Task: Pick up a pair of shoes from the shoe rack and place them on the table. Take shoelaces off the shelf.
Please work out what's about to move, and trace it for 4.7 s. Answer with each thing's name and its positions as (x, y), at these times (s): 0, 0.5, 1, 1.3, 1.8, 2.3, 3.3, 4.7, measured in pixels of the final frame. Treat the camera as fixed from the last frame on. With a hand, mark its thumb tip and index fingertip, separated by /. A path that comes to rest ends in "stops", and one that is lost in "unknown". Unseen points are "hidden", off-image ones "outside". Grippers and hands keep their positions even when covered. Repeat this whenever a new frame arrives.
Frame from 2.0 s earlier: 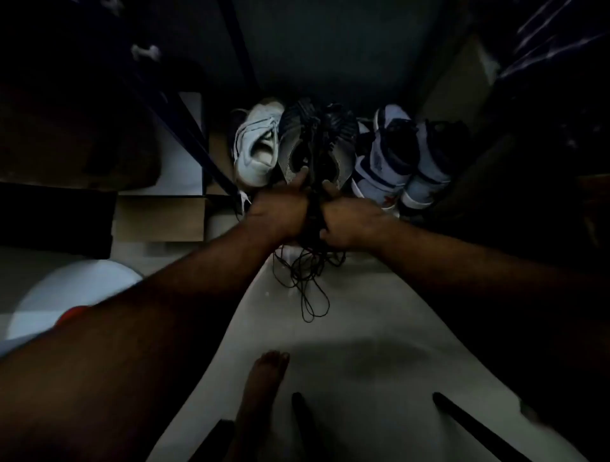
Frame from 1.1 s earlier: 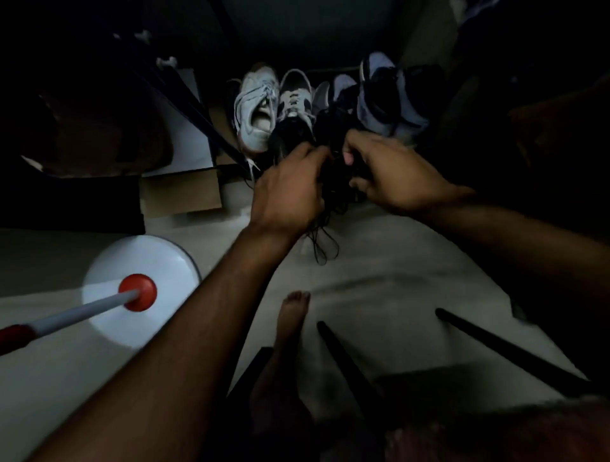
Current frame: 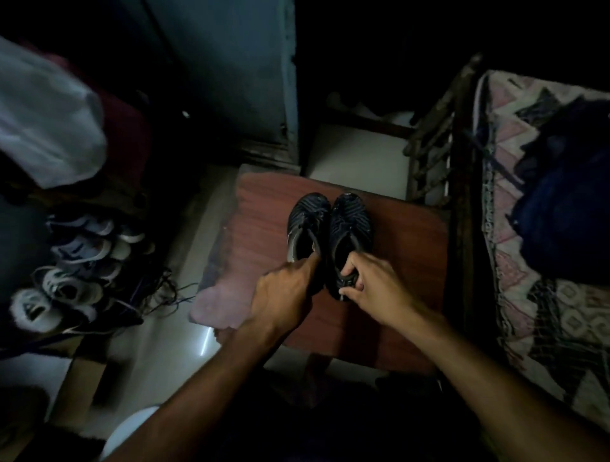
dark striped sports shoe: (349, 238) (357, 271) (362, 265) (362, 280) stops
dark striped sports shoe: (308, 233) (323, 263) (326, 257) (325, 277) stops
bundle of black shoelaces: hidden hidden hidden hidden hidden outside outside (376, 166)
left hand: (309, 284)/(314, 271) (319, 317)/(335, 297) (334, 298)/(333, 279) (291, 240)/(289, 223) outside outside outside (407, 122)/(397, 102)
right hand: (340, 293)/(348, 278) (355, 328)/(354, 321) (341, 290)/(343, 285) (296, 230)/(297, 225) outside outside outside (367, 161)/(361, 154)

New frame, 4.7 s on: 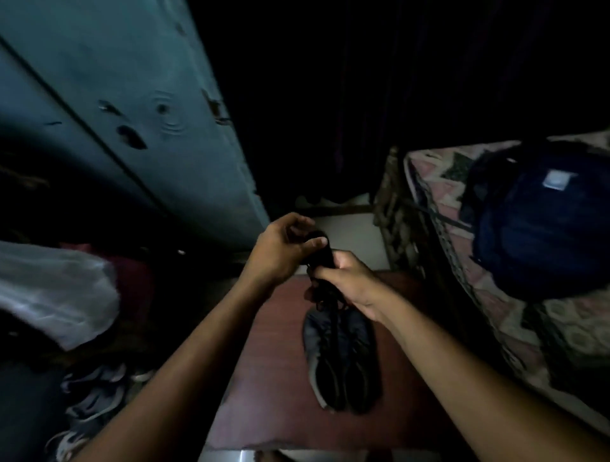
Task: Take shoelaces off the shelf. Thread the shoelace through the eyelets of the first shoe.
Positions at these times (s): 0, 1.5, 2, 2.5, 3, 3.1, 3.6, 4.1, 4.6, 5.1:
dark striped sports shoe: (359, 357) (359, 357) (359, 357) (359, 357) (374, 371) (374, 368) (300, 348) (320, 350) (328, 359) (332, 359)
dark striped sports shoe: (324, 357) (324, 357) (324, 357) (324, 357) (338, 388) (338, 387) (344, 383) (360, 400) (373, 388) (373, 388)
bundle of black shoelaces: (322, 267) (426, 354) stops
left hand: (324, 240)/(316, 229) (351, 351)/(365, 342) (349, 361)/(360, 352) (357, 365)/(365, 361) (340, 401)/(373, 396) (346, 403)/(372, 390) (359, 361)/(340, 345) (327, 368)/(325, 345) (319, 364)/(314, 346) (320, 363)/(315, 351)
right hand: (307, 271)/(303, 267) (388, 367)/(386, 347) (393, 378)/(387, 353) (402, 389)/(396, 367) (400, 380)/(403, 367) (399, 380)/(401, 368) (404, 388)/(404, 376) (352, 410)/(355, 380) (339, 367)/(335, 355) (321, 340)/(317, 331)

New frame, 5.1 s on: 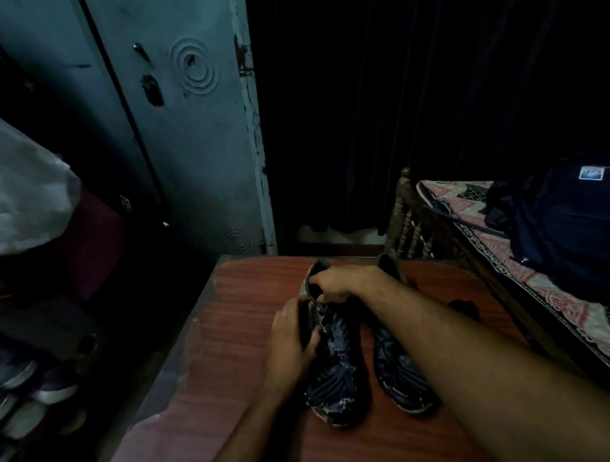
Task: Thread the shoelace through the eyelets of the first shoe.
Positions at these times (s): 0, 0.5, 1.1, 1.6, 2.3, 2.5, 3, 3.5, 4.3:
single black shoelace: hidden (317, 271) (274, 245) (287, 284) stops
left hand: (319, 326)/(313, 303) (320, 329)/(310, 292) (321, 327)/(319, 304) (317, 321)/(315, 315) (331, 331)/(324, 324) (334, 327)/(335, 322) (314, 319)/(321, 305) (321, 335)/(320, 334) (315, 321)/(320, 303)
right hand: (322, 301)/(316, 295) (314, 269)/(316, 274) (280, 249)/(273, 225) (334, 318)/(330, 303) (340, 345)/(338, 310) (338, 341)/(332, 311) (323, 338)/(325, 323) (327, 335)/(325, 327) (325, 338)/(328, 342)

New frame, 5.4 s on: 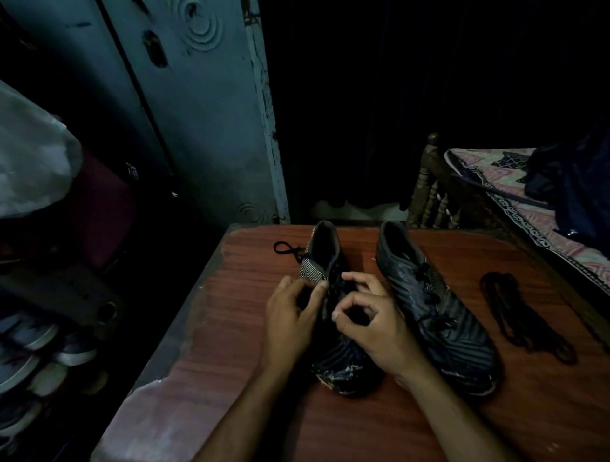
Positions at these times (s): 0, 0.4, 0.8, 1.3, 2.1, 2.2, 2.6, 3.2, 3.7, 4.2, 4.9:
dark striped sports shoe: (335, 319) (338, 318) (339, 318) (334, 313) (334, 313) (333, 314) (335, 312) (335, 312) (335, 309) (326, 310) (334, 316)
single black shoelace: (293, 251) (332, 299) (333, 300) (326, 298) (301, 296) (299, 297) (343, 282) (353, 278) (342, 281) (334, 291) (331, 288)
left hand: (323, 283)/(321, 300) (339, 306)/(335, 311) (331, 299)/(332, 307) (325, 297)/(323, 303) (297, 278)/(292, 289) (288, 277)/(289, 286) (277, 314)/(272, 312) (344, 295)/(365, 280) (341, 301)/(349, 279) (327, 283)/(328, 281) (331, 291)/(334, 288)
right hand: (331, 315)/(334, 316) (342, 293)/(338, 304) (340, 301)/(339, 303) (326, 317)/(333, 318) (336, 306)/(342, 297) (340, 301)/(344, 296) (364, 288)/(367, 285) (384, 276)/(381, 274) (367, 288)/(361, 284) (348, 294)/(351, 296) (339, 295)/(337, 281)

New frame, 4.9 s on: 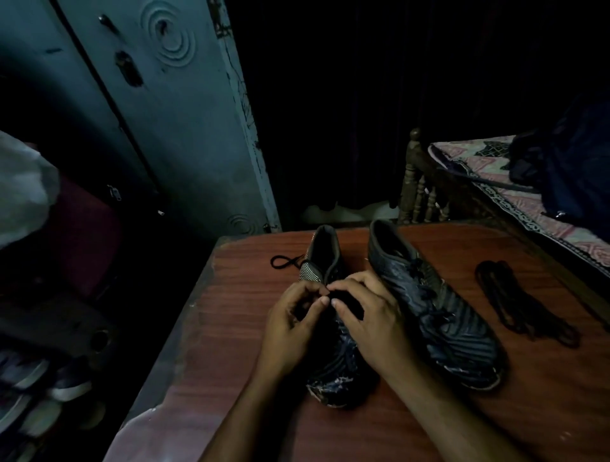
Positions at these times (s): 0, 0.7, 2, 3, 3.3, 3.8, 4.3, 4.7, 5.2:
single black shoelace: (328, 293) (338, 294) (328, 302) (326, 307) (334, 306) (330, 300) (325, 287) (279, 301) (301, 305)
left hand: (326, 297)/(329, 294) (334, 298)/(337, 295) (326, 297)/(329, 315) (333, 297)/(333, 304) (337, 313)/(335, 319) (323, 298)/(315, 296) (305, 301)/(308, 286) (260, 306)/(259, 286) (303, 344)/(301, 322)
right hand: (335, 300)/(331, 286) (343, 291)/(346, 295) (332, 305)/(338, 312) (324, 320)/(329, 329) (335, 296)/(336, 324) (337, 307)/(355, 323) (371, 274)/(366, 292) (327, 301)/(321, 304) (342, 302)/(340, 301)

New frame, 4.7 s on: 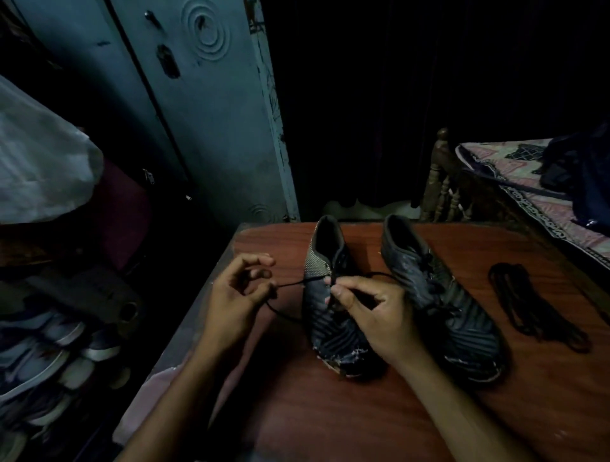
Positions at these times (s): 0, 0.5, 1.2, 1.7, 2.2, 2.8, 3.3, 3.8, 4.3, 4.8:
dark striped sports shoe: (334, 303) (333, 303) (327, 298) (320, 291) (319, 292) (315, 302) stops
single black shoelace: (291, 284) (311, 290) (293, 288) (309, 276) (310, 276) (307, 287) (308, 294) stops
left hand: (273, 287)/(273, 268) (310, 326)/(309, 306) (264, 306)/(273, 293) (290, 297)/(295, 282) (295, 301)/(300, 280) (306, 294)/(309, 281) (306, 302)/(305, 294) (305, 294)/(307, 282) (306, 305)/(304, 304) (311, 297)/(308, 282)
right hand: (334, 286)/(329, 289) (349, 291)/(348, 289) (340, 300)/(337, 290) (314, 278)/(317, 267) (311, 283)/(316, 285) (308, 295)/(310, 294) (311, 305)/(314, 299) (306, 299)/(305, 296) (309, 310)/(312, 301) (310, 296)/(314, 302)

